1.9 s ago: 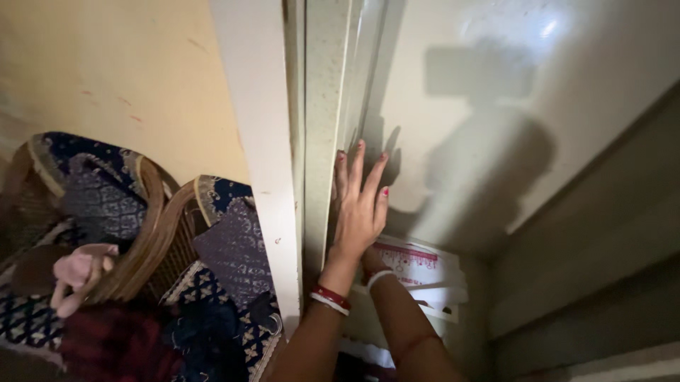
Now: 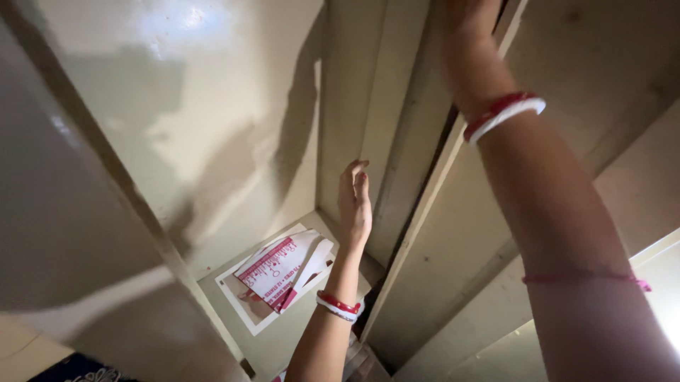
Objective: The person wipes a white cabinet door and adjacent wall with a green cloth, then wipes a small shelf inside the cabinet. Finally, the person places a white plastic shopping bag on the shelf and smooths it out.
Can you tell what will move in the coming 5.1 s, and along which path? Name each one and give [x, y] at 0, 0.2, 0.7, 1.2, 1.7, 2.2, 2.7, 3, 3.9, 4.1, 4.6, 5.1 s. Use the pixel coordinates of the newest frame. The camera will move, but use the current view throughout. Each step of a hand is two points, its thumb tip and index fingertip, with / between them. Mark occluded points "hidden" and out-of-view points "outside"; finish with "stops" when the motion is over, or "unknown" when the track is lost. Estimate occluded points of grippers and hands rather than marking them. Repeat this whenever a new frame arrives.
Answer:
green cloth: hidden hidden [418, 126] [392, 210] [354, 254] [381, 28] [365, 41] [359, 72] [346, 217] [322, 166] [318, 125] [315, 74]
left hand: [362, 175]/[363, 162] [360, 177]/[362, 165] [364, 189]/[369, 182] [367, 199]/[373, 192] [351, 188]/[350, 179] [337, 170]/[334, 150] [340, 184]/[337, 168] [328, 187]/[328, 174] [318, 190]/[319, 180] [305, 189]/[297, 173] [292, 185]/[289, 166] [297, 189]/[293, 169]
right hand: [443, 31]/outside [430, 55]/[435, 17] [403, 168]/[407, 133] [385, 237]/[385, 215] [362, 242]/[362, 228] [420, 21]/[427, 0] [372, 40]/[373, 4] [347, 105]/[349, 62] [324, 231]/[323, 220] [308, 188]/[306, 177] [317, 56]/[313, 16] [339, 126]/[313, 91]

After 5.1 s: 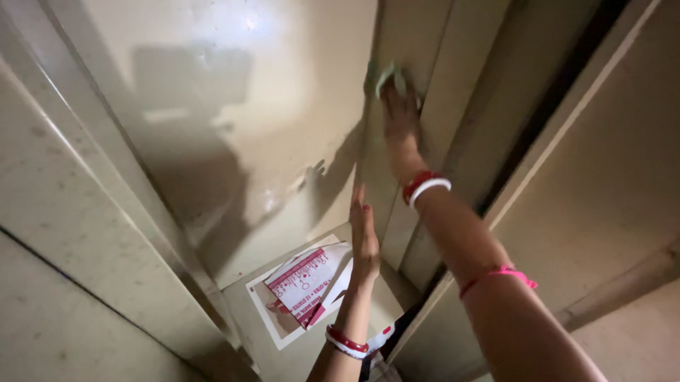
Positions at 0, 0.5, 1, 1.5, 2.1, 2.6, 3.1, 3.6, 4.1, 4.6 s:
green cloth: [391, 83] [373, 180] [374, 79] [374, 92] [373, 106] [364, 196] [343, 190] outside outside outside
left hand: [365, 209]/[360, 185] [364, 209]/[361, 188] [353, 209]/[348, 187] [310, 206]/[304, 182] [316, 217]/[312, 199] [316, 227]/[316, 213] [301, 218]/[294, 199] [232, 200]/[187, 190] [227, 207]/[184, 192] [191, 208]/[155, 197]
right hand: [411, 140]/[386, 101] [383, 211]/[369, 191] [379, 126]/[371, 95] [372, 51]/[366, 15] [368, 154]/[363, 127] [360, 228]/[358, 203] [354, 184]/[350, 173] outside outside outside

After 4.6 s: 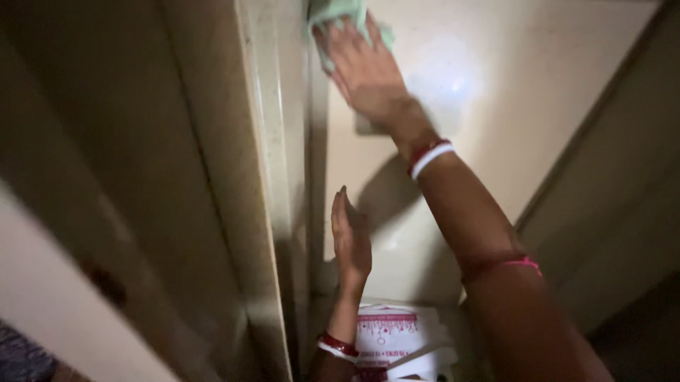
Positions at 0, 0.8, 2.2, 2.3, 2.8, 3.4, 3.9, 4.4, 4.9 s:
green cloth: [345, 16] [411, 263] [472, 354] [474, 362] outside outside outside outside outside
left hand: [363, 213]/[344, 190] [392, 272]/[390, 254] outside/[404, 374] outside/[407, 373] outside/[414, 377] outside outside outside outside
right hand: [326, 72]/[324, 33] [397, 286]/[394, 266] [451, 357]/[456, 352] [455, 360]/[460, 356] outside outside outside outside outside

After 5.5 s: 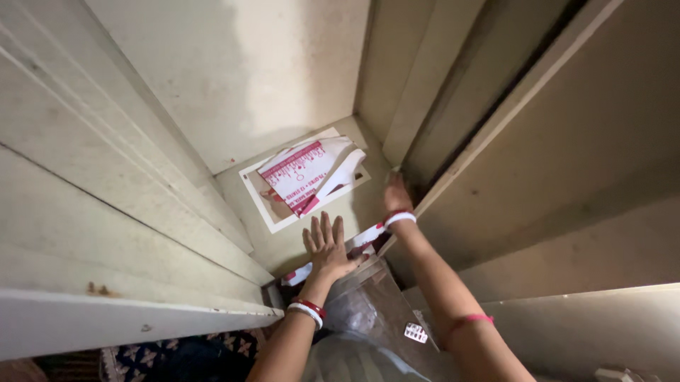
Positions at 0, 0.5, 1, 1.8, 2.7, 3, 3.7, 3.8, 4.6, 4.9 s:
green cloth: [396, 173] [339, 226] [335, 215] [380, 288] [347, 197] [329, 195] [370, 241] [361, 293] [375, 203] [355, 210]
left hand: [366, 258]/[337, 216] [344, 234]/[319, 213] [321, 243]/[302, 222] [370, 291]/[369, 268] [335, 231]/[313, 208] [325, 227]/[303, 206] [323, 228]/[309, 207] [324, 229]/[309, 208] [335, 231]/[311, 209] [334, 243]/[311, 220]
right hand: [385, 186]/[393, 173] [356, 238]/[346, 228] [339, 243]/[331, 230] [391, 288]/[378, 271] [345, 224]/[345, 212] [326, 229]/[320, 206] [364, 262]/[368, 251] [365, 265]/[370, 259] [368, 214]/[372, 212] [364, 189]/[354, 179]

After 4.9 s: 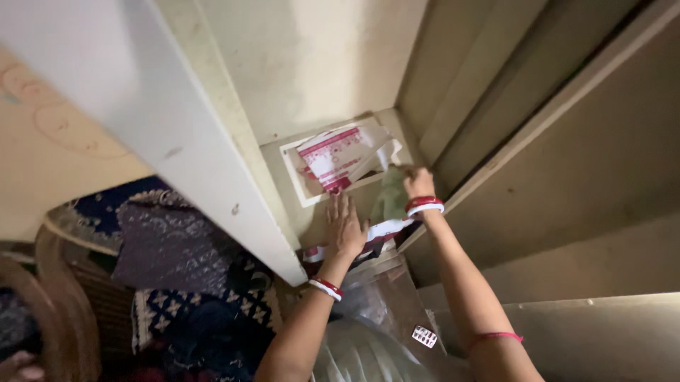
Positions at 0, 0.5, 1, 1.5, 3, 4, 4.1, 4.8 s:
green cloth: [393, 193] [342, 151] [290, 136] [270, 134] [272, 140] [286, 165] [287, 178] [298, 240]
left hand: [368, 221]/[350, 196] [370, 221]/[344, 191] [368, 205]/[342, 175] [355, 183]/[332, 169] [363, 199]/[331, 174] [348, 239]/[327, 223] [342, 256]/[322, 241] [328, 287]/[310, 273]
right hand: [405, 174]/[397, 164] [332, 171]/[351, 143] [300, 150]/[292, 130] [260, 150]/[253, 134] [286, 142]/[272, 140] [289, 181]/[273, 156] [284, 199]/[269, 174] [304, 229]/[289, 231]

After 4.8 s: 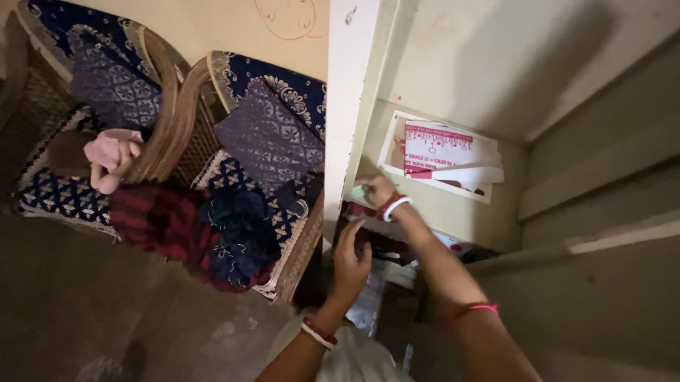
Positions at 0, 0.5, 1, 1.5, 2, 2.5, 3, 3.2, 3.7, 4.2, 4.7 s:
green cloth: [360, 193] [386, 177] [384, 168] [387, 259] [375, 136] [391, 135] [372, 202] [418, 140] [392, 224] [398, 229] [424, 229]
left hand: [367, 242]/[362, 219] [366, 244]/[362, 223] [370, 247]/[366, 227] [372, 230]/[371, 219] [369, 229]/[369, 219] [364, 230]/[364, 222] [366, 231]/[366, 222] [365, 231]/[366, 224] [363, 231]/[358, 215] [388, 226]/[389, 224] [400, 213]/[399, 205]
right hand: [372, 187]/[358, 181] [370, 187]/[360, 173] [390, 193]/[390, 175] [397, 238]/[385, 230] [384, 163]/[383, 151] [393, 162]/[394, 159] [386, 179]/[377, 171] [421, 160]/[421, 146] [399, 216]/[394, 212] [418, 220]/[410, 218] [445, 215]/[444, 211]

